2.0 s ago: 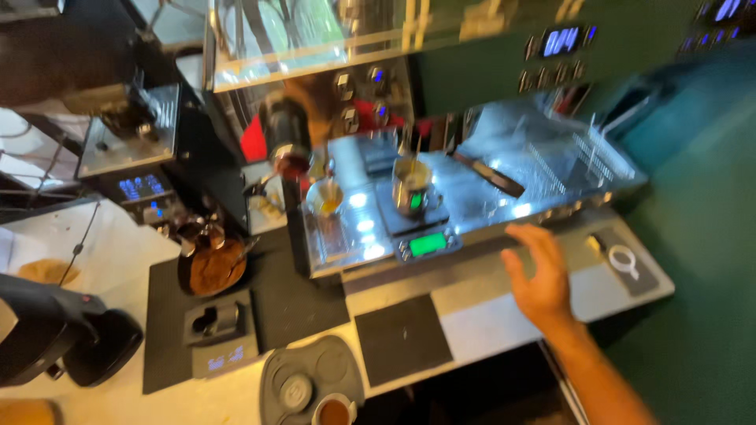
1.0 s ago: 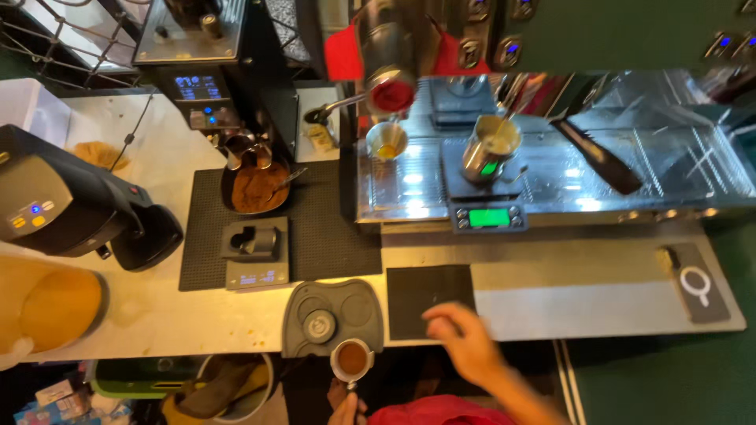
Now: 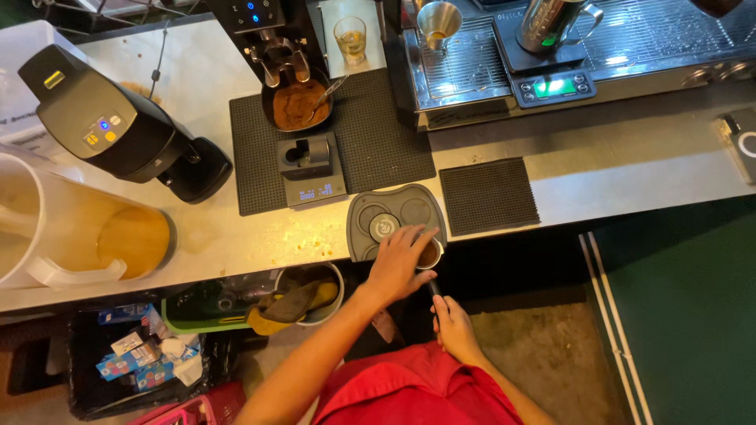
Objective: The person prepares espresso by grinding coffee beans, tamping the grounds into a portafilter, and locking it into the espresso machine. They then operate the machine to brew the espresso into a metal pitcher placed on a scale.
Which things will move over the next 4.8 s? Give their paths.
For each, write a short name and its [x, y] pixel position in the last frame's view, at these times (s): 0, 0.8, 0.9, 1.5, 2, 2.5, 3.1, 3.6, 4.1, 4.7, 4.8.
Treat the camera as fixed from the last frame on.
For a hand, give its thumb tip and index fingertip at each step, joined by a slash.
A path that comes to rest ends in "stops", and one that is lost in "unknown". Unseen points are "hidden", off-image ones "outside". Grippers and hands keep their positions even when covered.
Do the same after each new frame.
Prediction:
black-handled portafilter: [430, 279] [425, 274] [425, 273] [429, 277] [431, 282] [430, 271] [416, 196] [215, 196] [179, 175] stops
metal dosing ring: [428, 251] [408, 210] stops
round coffee distributor with logo: [384, 227] [384, 228] [384, 229] [423, 247] [423, 255] [387, 224] [373, 227] stops
left hand: [433, 277]/[436, 230] [393, 252]/[381, 214] [393, 251]/[382, 212] [433, 268]/[419, 237] [421, 274]/[431, 277] [399, 241]/[401, 209] [312, 250]/[316, 239] [189, 310]/[195, 301] [197, 293]/[202, 290] [186, 288]/[197, 281] [186, 287]/[196, 280]
right hand: [438, 297]/[433, 313] [435, 295]/[429, 309] [435, 294]/[429, 308] [436, 295]/[431, 309] [436, 294]/[431, 308] [442, 290]/[436, 303] [431, 222]/[430, 232] [231, 212]/[237, 222] [177, 196]/[189, 199] stops

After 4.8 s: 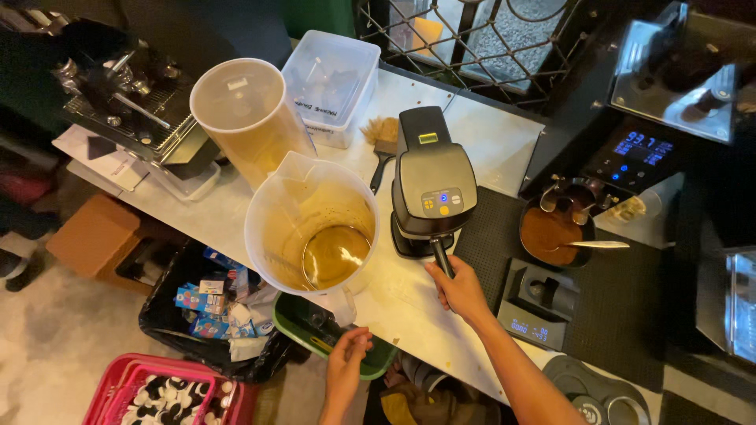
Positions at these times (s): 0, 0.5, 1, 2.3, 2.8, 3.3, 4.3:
black-handled portafilter: [441, 254] [539, 368] outside outside outside outside outside
left hand: [362, 337]/[368, 332] [441, 342]/[444, 334] outside outside outside outside outside
right hand: [428, 265]/[436, 274] [543, 398]/[522, 398] outside outside outside outside outside

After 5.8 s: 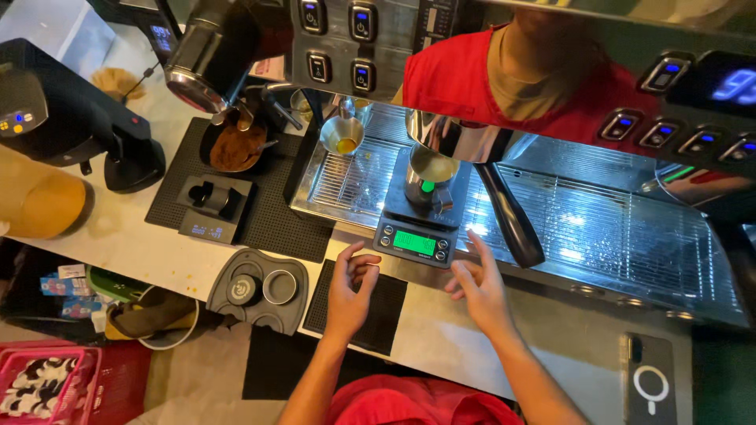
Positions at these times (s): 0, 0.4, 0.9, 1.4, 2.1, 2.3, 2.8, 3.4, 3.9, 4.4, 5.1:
black scale with green display: [419, 222] [419, 222] [421, 221] [481, 240] [589, 265] [588, 262] [593, 259] stops
small steel pitcher: [429, 177] [429, 177] [433, 177] [506, 185] [600, 218] [597, 215] [622, 211] stops
left hand: [375, 269]/[362, 245] [379, 254]/[362, 220] [385, 250]/[386, 216] [443, 263]/[440, 223] [545, 289]/[532, 245] [541, 290]/[531, 250] [504, 277]/[507, 259] [526, 287]/[530, 275] [514, 308]/[518, 293] [436, 296]/[436, 278] [342, 207]/[354, 198]
right hand: [458, 265]/[471, 235] [462, 250]/[477, 220] [453, 242]/[471, 220] [510, 259]/[520, 246] [613, 285]/[621, 257] [612, 284]/[621, 255] outside [747, 397]/[724, 365] [600, 334]/[581, 314] [545, 241]/[515, 237] [509, 182]/[484, 179]

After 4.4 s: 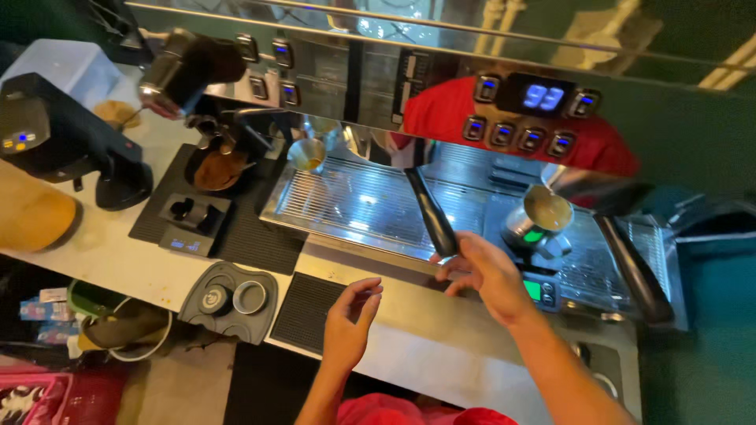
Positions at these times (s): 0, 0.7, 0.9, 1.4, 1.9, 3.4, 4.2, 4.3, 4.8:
black-handled portafilter: [428, 204] [419, 198] [392, 192] [333, 164] [334, 169] [336, 221] [128, 335] [143, 341] [148, 338]
yellow and brown cloth: hidden hidden hidden hidden hidden [66, 313] [44, 343] [55, 339] [25, 339]
left hand: [377, 298]/[379, 282] [295, 218]/[307, 210] [290, 214]/[302, 205] [269, 223]/[279, 213] [267, 237]/[277, 228] [246, 254]/[253, 241] [58, 343]/[76, 348] [59, 325]/[101, 327] [51, 342]/[76, 349]
right hand: [463, 243]/[443, 243] [427, 191]/[412, 191] [402, 197]/[399, 200] [337, 164]/[349, 158] [334, 172]/[349, 168] [341, 255]/[332, 235] [158, 354]/[151, 327] [171, 360]/[166, 333] [175, 357]/[168, 331]

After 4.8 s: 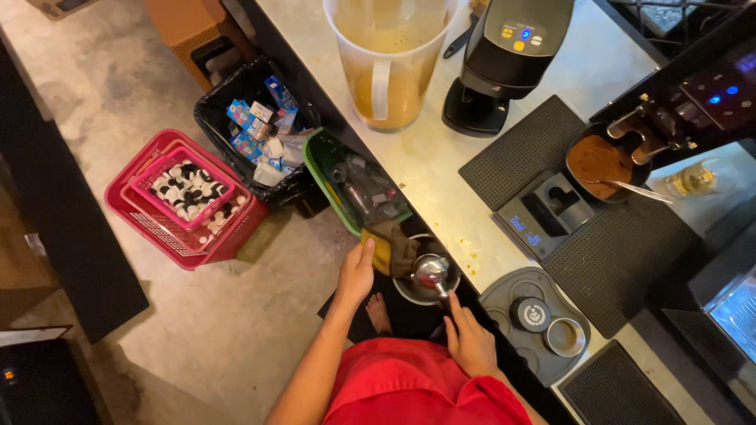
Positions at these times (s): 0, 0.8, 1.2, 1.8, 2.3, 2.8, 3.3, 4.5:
yellow and brown cloth: [389, 249] [410, 270] [419, 282] [404, 258] [418, 292] [417, 282] [393, 261] [384, 266]
left hand: [369, 240]/[378, 257] [436, 286]/[435, 289] [441, 306]/[427, 303] [398, 273]/[397, 272] [411, 266]/[429, 276] [440, 303]/[432, 288] [375, 254]/[382, 260] [353, 252]/[353, 250]
right hand: [446, 321]/[452, 293] [456, 325]/[439, 296] [460, 330]/[441, 295] [449, 319]/[452, 292] [451, 325]/[440, 297] [452, 316]/[435, 300] [450, 310]/[454, 285] [446, 322]/[448, 293]

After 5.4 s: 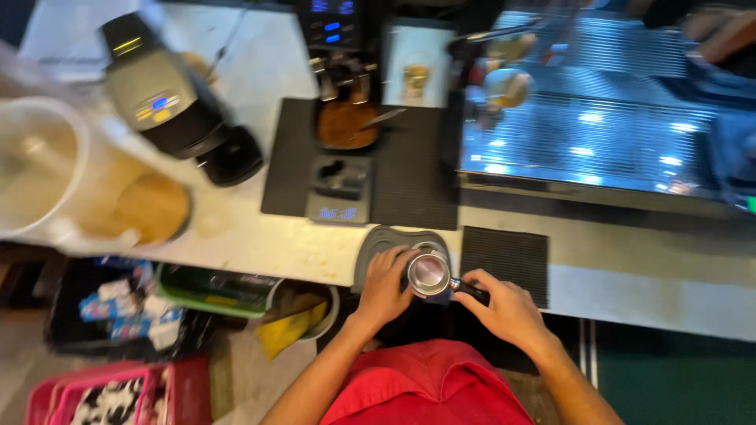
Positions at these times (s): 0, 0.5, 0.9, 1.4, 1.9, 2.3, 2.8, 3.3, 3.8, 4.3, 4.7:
black-handled portafilter: [451, 283] [566, 290] [590, 287] [541, 244] [391, 185] [356, 168] stops
metal dosing ring: [425, 262] [556, 271] [588, 269] [520, 231] [369, 173] [332, 160] stops
left hand: [415, 284]/[419, 251] [553, 289]/[561, 249] [604, 292]/[614, 255] [477, 249]/[463, 215] [303, 208]/[300, 193] [327, 197]/[314, 139] [307, 197]/[288, 151] [293, 182]/[296, 169] [292, 189]/[298, 179] [294, 210]/[300, 202] [345, 229]/[353, 221]
right hand: [457, 297]/[464, 285] [574, 302]/[579, 299] [599, 305]/[602, 299] [550, 260]/[552, 251] [397, 196]/[400, 182] [360, 176]/[372, 166] [364, 236]/[366, 211] [341, 131]/[345, 113] [335, 109]/[335, 106] [380, 220]/[376, 218] [450, 260]/[445, 253]

